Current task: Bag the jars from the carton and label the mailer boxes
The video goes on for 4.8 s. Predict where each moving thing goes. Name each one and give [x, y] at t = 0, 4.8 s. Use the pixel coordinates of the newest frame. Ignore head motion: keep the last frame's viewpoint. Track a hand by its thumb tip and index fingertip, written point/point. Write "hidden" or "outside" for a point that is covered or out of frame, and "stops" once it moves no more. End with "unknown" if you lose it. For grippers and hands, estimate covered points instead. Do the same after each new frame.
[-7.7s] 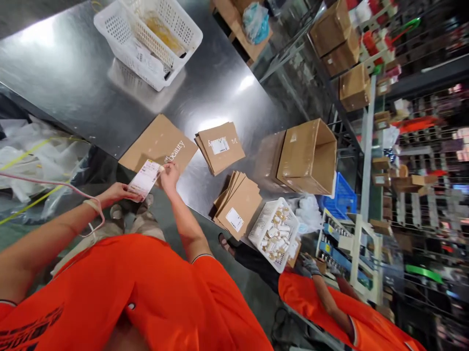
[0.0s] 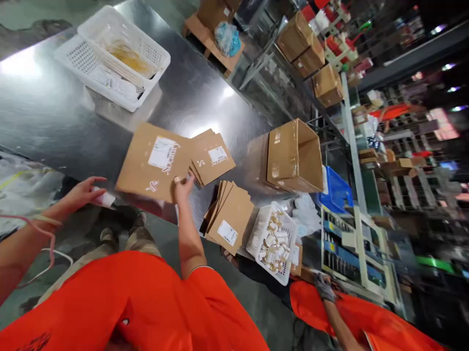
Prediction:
flat brown mailer box: [155, 163] [203, 155]
right hand: [178, 177]/[187, 170] outside

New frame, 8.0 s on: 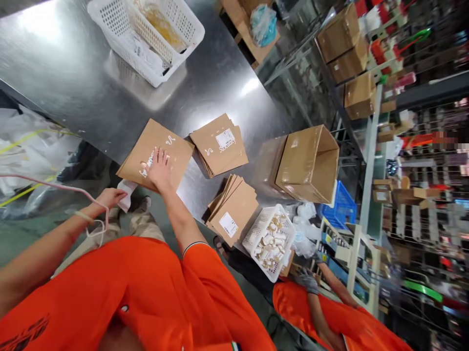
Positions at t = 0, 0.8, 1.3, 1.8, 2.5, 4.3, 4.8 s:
flat brown mailer box: [156, 158] [151, 154] [217, 147] [217, 147] [217, 147] hidden hidden
white label strip: [126, 194] [119, 185] [121, 193] [120, 206] [135, 205] [50, 183] outside
left hand: [128, 197]/[125, 199] [120, 185]/[119, 171] [127, 209]/[123, 189] [116, 188]/[110, 182] [137, 206]/[132, 199] [72, 170]/[30, 164] unknown
right hand: [149, 165]/[157, 151] [166, 178]/[174, 174] [193, 173]/[201, 166] [128, 194]/[129, 197] [143, 189]/[142, 191] [142, 163]/[140, 132] [102, 189]/[101, 186]

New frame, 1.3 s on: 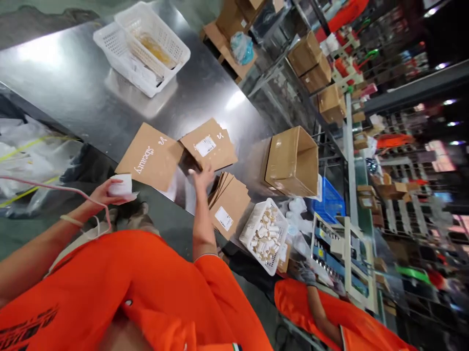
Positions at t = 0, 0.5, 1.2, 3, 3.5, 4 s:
white label strip: [122, 186] [120, 201] [134, 199] [72, 158] outside [81, 149]
left hand: [128, 199]/[123, 184] [117, 182]/[110, 179] [137, 199]/[131, 194] [90, 147]/[56, 143] unknown
right hand: [187, 169]/[194, 163] [127, 191]/[128, 193] [141, 186]/[140, 188] [141, 156]/[139, 130] [106, 179]/[104, 178] [94, 149]/[94, 150]

